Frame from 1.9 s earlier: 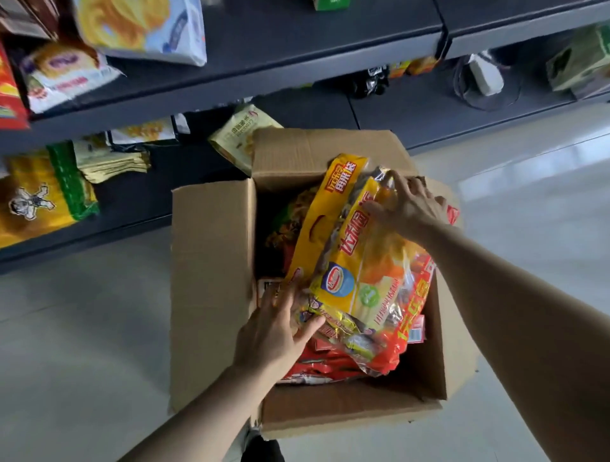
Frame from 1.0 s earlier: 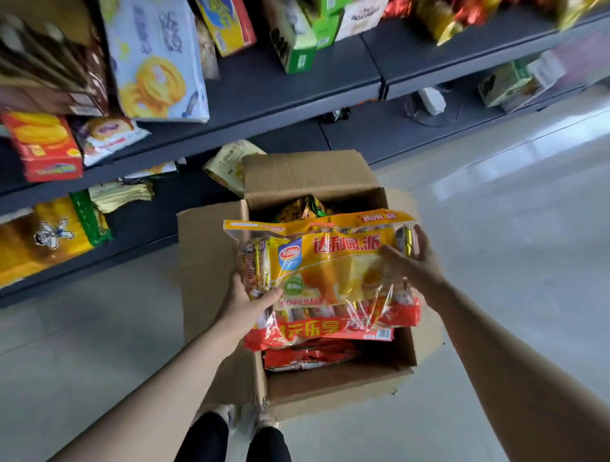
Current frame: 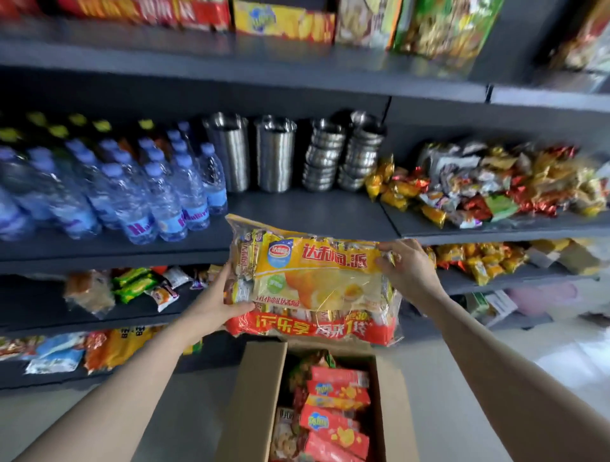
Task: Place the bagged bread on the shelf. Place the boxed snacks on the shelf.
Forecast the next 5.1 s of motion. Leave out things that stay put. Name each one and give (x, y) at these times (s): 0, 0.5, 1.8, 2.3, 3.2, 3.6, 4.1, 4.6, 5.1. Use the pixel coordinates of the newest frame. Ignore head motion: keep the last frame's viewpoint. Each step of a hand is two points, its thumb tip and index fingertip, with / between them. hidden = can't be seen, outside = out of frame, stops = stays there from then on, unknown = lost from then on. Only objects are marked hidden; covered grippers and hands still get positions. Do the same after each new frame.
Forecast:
yellow bag of bread pies: (313, 284) (302, 166) outside outside outside stops
left hand: (255, 306)/(239, 257) (211, 201)/(181, 128) outside outside outside (278, 105)/(263, 60) (312, 328)/(311, 300) (299, 431)/(304, 401) (294, 426)/(312, 403)
right hand: (378, 260)/(378, 250) (398, 114)/(398, 103) outside outside outside (354, 113)/(360, 86) (367, 342)/(373, 321) (349, 436)/(358, 406) (338, 443)/(349, 415)

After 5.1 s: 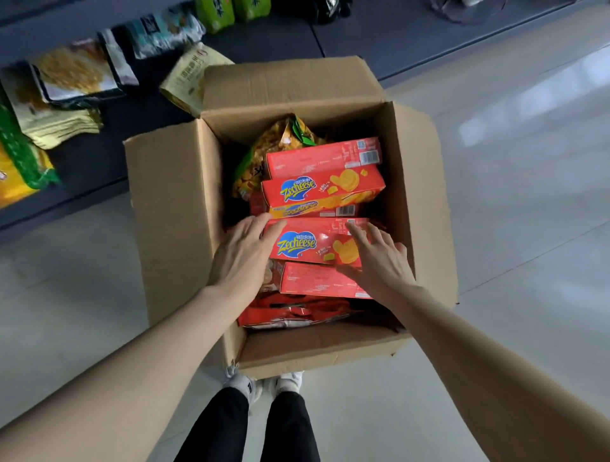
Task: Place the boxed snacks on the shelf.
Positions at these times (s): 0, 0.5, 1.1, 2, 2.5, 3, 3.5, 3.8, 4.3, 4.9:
red and yellow Zecheese box: (317, 241) (331, 227) (411, 211) hidden hidden hidden hidden hidden hidden hidden
red and yellow Zecheese box: (324, 191) (324, 191) (335, 202) hidden hidden hidden hidden hidden hidden hidden
left hand: (255, 262)/(278, 219) (294, 233)/(284, 161) (333, 217)/(310, 187) unknown
right hand: (336, 263)/(350, 218) (356, 255)/(370, 232) (408, 227)/(401, 235) unknown

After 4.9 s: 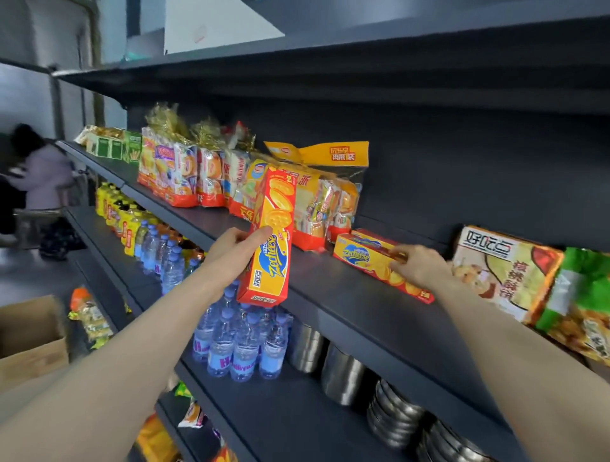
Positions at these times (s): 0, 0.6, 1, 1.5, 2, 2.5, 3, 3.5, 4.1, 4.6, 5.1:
red and yellow Zecheese box: (381, 267) (331, 255) stops
red and yellow Zecheese box: (270, 236) (271, 234) (332, 251) (364, 268) (348, 262) (342, 274) stops
left hand: (274, 225)/(259, 242) (280, 231)/(278, 224) (311, 242)/(325, 210) (294, 257)/(301, 247) (262, 259)/(268, 248) (82, 351)/(93, 327) outside outside outside outside outside
right hand: (388, 265)/(386, 252) (350, 225)/(362, 176) (358, 267)/(374, 233) (396, 279)/(408, 258) (362, 265)/(376, 249) (205, 346)/(223, 325) outside outside outside outside outside

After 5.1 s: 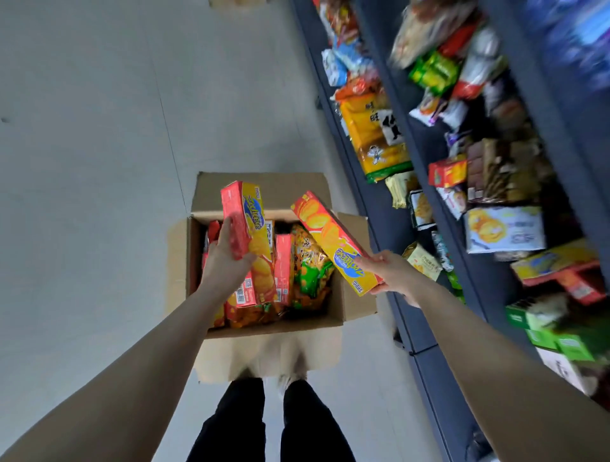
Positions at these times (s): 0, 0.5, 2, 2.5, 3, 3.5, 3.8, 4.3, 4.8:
red and yellow Zecheese box: (335, 243) (492, 162) hidden hidden hidden hidden hidden hidden hidden
red and yellow Zecheese box: (248, 244) (259, 139) hidden hidden hidden hidden hidden hidden hidden
left hand: (261, 252)/(234, 211) (280, 156)/(236, 71) unknown
right hand: (353, 261)/(360, 269) (457, 221)/(454, 212) unknown

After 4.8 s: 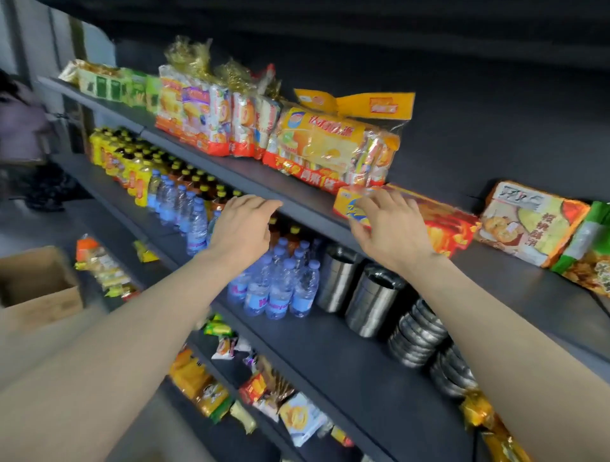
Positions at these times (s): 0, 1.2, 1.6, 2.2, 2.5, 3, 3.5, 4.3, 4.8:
red and yellow Zecheese box: hidden outside outside outside outside outside (204, 373) (473, 182) (436, 178)
red and yellow Zecheese box: hidden outside outside outside outside outside (89, 381) (268, 181) (301, 171)
left hand: (259, 229)/(274, 203) outside outside outside outside outside (128, 342)/(103, 288) (301, 149)/(287, 101) (325, 139)/(308, 108)
right hand: (354, 222)/(362, 214) outside outside outside outside outside (218, 364)/(233, 338) (455, 182)/(457, 169) (428, 177)/(422, 169)

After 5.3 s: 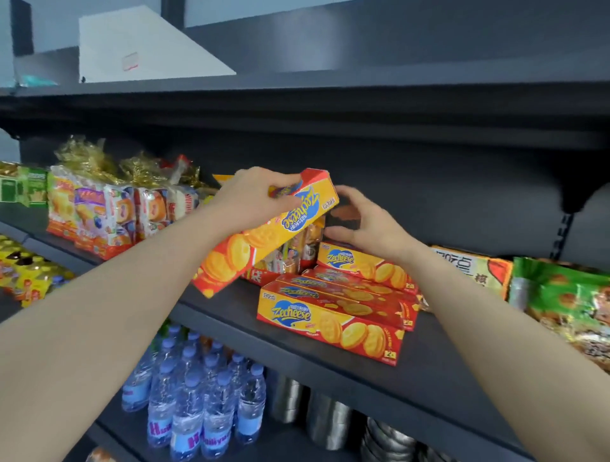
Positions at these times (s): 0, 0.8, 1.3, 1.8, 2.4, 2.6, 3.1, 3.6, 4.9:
red and yellow Zecheese box: (267, 231) (371, 257) (356, 271) (349, 307) stops
left hand: (300, 197)/(301, 170) (285, 242)/(288, 237) (298, 301)/(297, 288) (85, 404)/(94, 373) unknown
right hand: (325, 232)/(329, 194) (390, 261)/(391, 240) (369, 283)/(380, 257) (236, 348)/(261, 330) outside outside outside outside outside

